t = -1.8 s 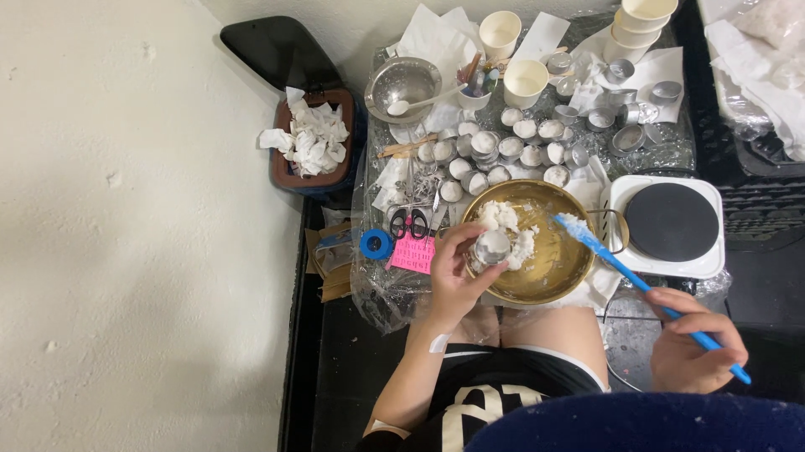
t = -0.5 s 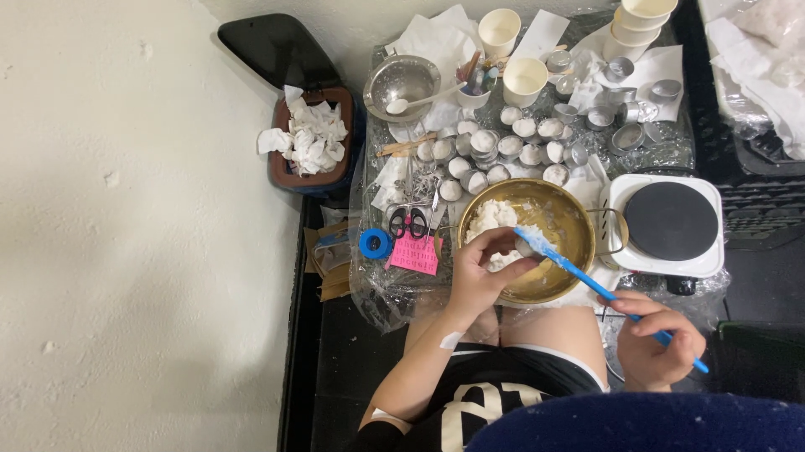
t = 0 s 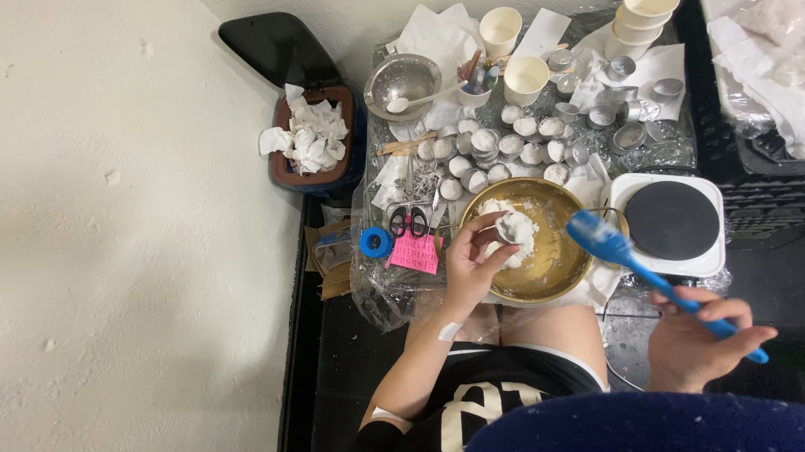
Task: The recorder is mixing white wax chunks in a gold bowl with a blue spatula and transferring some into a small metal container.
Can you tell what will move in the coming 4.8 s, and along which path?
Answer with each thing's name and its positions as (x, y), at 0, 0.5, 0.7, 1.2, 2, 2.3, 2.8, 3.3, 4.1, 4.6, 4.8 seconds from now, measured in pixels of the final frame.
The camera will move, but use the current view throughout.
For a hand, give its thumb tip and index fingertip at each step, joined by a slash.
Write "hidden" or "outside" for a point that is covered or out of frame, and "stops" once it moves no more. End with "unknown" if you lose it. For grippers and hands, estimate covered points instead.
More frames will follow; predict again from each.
blue spatula: (657, 282) (613, 275) (631, 274) (610, 284) (611, 294) (609, 300) (611, 290) (612, 296) (625, 283) (632, 294) (625, 299)
left hand: (514, 249)/(500, 217) (519, 259)/(503, 233) (511, 253)/(496, 226) (525, 251)/(504, 230) (511, 246)/(497, 240) (517, 247)/(498, 236) (513, 259)/(505, 225) (516, 246)/(509, 228) (508, 253)/(506, 220) (507, 247)/(500, 215) (512, 246)/(507, 215)
right hand: (760, 337)/(690, 324) (713, 291)/(655, 306) (734, 299)/(673, 307) (694, 348)/(642, 328) (698, 363)/(634, 331) (702, 363)/(638, 335) (642, 337)/(657, 331) (651, 338)/(650, 342) (660, 311)/(662, 315) (680, 321)/(677, 325) (676, 326)/(674, 329)

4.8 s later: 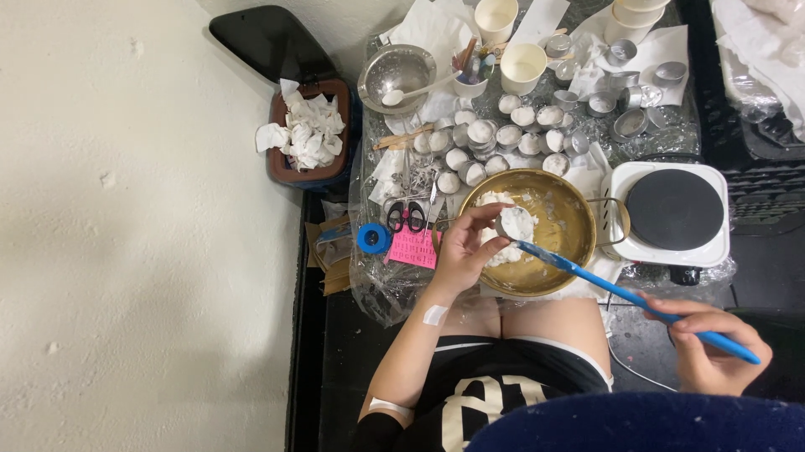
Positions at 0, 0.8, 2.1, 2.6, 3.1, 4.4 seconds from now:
blue spatula: (623, 293) (622, 271) (597, 260) (578, 251) (600, 269) (591, 275)
small metal tealight tin: (513, 223) (508, 227) (493, 229) (463, 216) (506, 227) (498, 227)
left hand: (507, 242)/(501, 210) (511, 236)/(494, 221) (502, 247)/(471, 212) (473, 231)/(443, 203) (509, 246)/(484, 204) (499, 244)/(480, 206)
right hand: (675, 319)/(673, 322) (686, 294)/(679, 296) (625, 265)/(626, 262) (619, 262)/(614, 262) (642, 301)/(644, 297) (653, 321)/(631, 308)

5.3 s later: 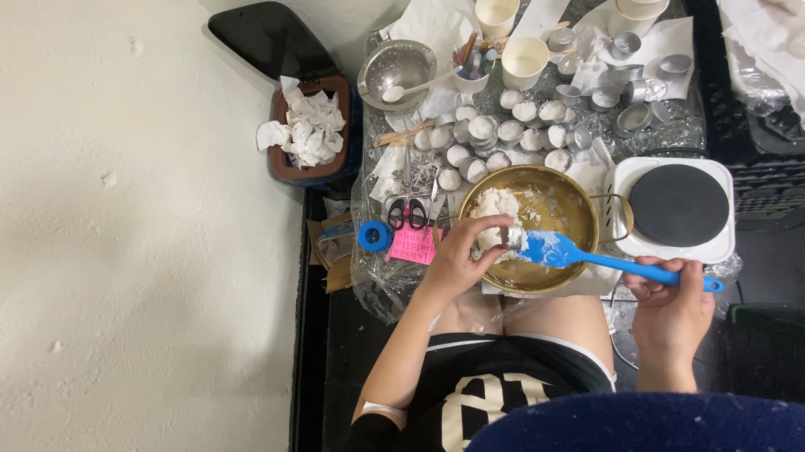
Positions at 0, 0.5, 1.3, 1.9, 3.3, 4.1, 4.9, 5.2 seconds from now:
blue spatula: (614, 262) (619, 251) (615, 260) (629, 265) (605, 277) (632, 244) (629, 252) (629, 251)
small metal tealight tin: (513, 237) (517, 242) (489, 230) (503, 237) (502, 232) (503, 228) (508, 224) (512, 226)
left hand: (508, 252)/(499, 216) (511, 258)/(507, 239) (479, 241)/(483, 215) (487, 227)/(504, 218) (498, 233)/(504, 214) (488, 223)/(500, 206) (498, 228)/(498, 203) (502, 233)/(496, 203)
right hand: (696, 267)/(666, 277) (698, 267)/(669, 274) (667, 285)/(651, 283) (695, 300)/(681, 289) (635, 314)/(634, 298) (690, 256)/(678, 261) (684, 263)/(669, 263) (682, 259)/(667, 259)

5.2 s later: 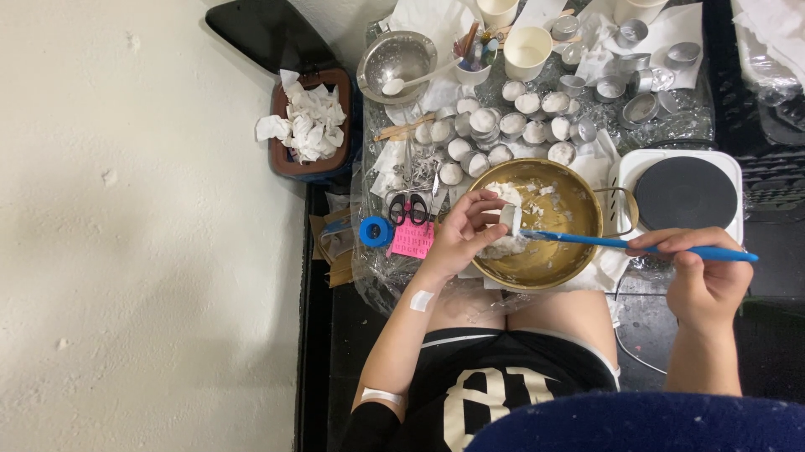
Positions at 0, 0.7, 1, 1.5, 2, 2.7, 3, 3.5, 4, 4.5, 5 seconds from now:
blue spatula: (629, 245) (646, 229) (550, 258) (529, 272) stops
small metal tealight tin: (511, 220) (492, 219) (490, 220) (504, 227) (507, 228) (503, 220) (506, 222) (508, 230) (507, 226) (497, 229) (505, 239)
left hand: (501, 228)/(495, 196) (494, 238)/(477, 194) (495, 239)/(471, 195) (505, 246)/(489, 198) (509, 248)/(497, 201) (505, 239)/(492, 200) (507, 240)/(491, 201) (513, 249)/(505, 213) (499, 240)/(494, 204) (473, 223)/(499, 211) (482, 225)/(511, 221)
right hand: (684, 252)/(669, 252) (718, 243)/(696, 248) (574, 276)/(572, 275) (549, 254)/(553, 212) (530, 263)/(529, 224) (533, 247)/(532, 223) (543, 235)/(548, 216) (556, 232)/(549, 205) (553, 226)/(555, 202) (549, 233)/(541, 216) (538, 245)/(514, 222)

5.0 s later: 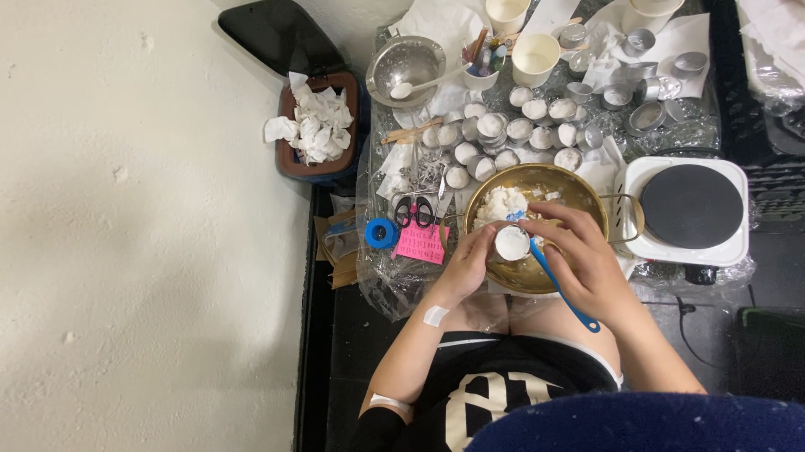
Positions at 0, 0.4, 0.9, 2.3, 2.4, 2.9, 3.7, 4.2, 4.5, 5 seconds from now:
left hand: (490, 227)/(517, 225) (497, 230)/(522, 227) (494, 229)/(519, 232) (518, 261)/(513, 217) (519, 262)/(514, 219) (518, 261)/(513, 220) (519, 257)/(508, 220) (517, 258)/(504, 223) (520, 261)/(507, 227) (521, 259)/(500, 220)
right hand: (547, 248)/(524, 224) (558, 256)/(532, 227) (546, 262)/(524, 230) (556, 266)/(562, 217) (552, 269)/(555, 225) (548, 277)/(533, 237) (549, 278)/(544, 233) (553, 276)/(556, 234) (546, 275)/(543, 232) (573, 281)/(579, 240)

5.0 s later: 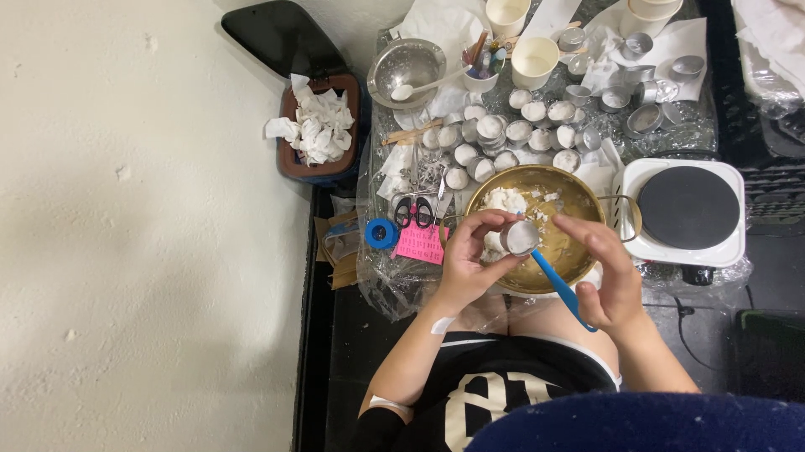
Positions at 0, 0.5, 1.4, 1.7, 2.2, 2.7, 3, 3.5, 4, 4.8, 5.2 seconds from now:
small metal tealight tin: (521, 237) (524, 239) (505, 235) (498, 239) (483, 239) (412, 227) (393, 231) (400, 228) (412, 228) (494, 245) (510, 247)
thin metal pick with pink handle: (413, 200) (413, 200) (413, 200) (413, 200) (413, 200) (413, 200) (413, 200) hidden hidden (576, 240) (571, 251)
left hand: (523, 260)/(502, 221) (527, 260)/(504, 222) (514, 253)/(489, 213) (509, 256)/(488, 222) (495, 255)/(469, 223) (406, 235)/(409, 216) (375, 237)/(391, 219) (380, 233)/(400, 217) (392, 231)/(415, 214) (483, 256)/(491, 224) (501, 261)/(508, 226)
right hand: (575, 283)/(581, 242) (534, 285)/(556, 252) (561, 229)/(566, 207) (546, 230)/(545, 223) (544, 228)/(545, 209) (507, 225)/(515, 218) (467, 206)/(475, 197) (428, 208)/(418, 207) (424, 213)/(410, 211) (596, 234)/(598, 225) (598, 247)/(599, 239)

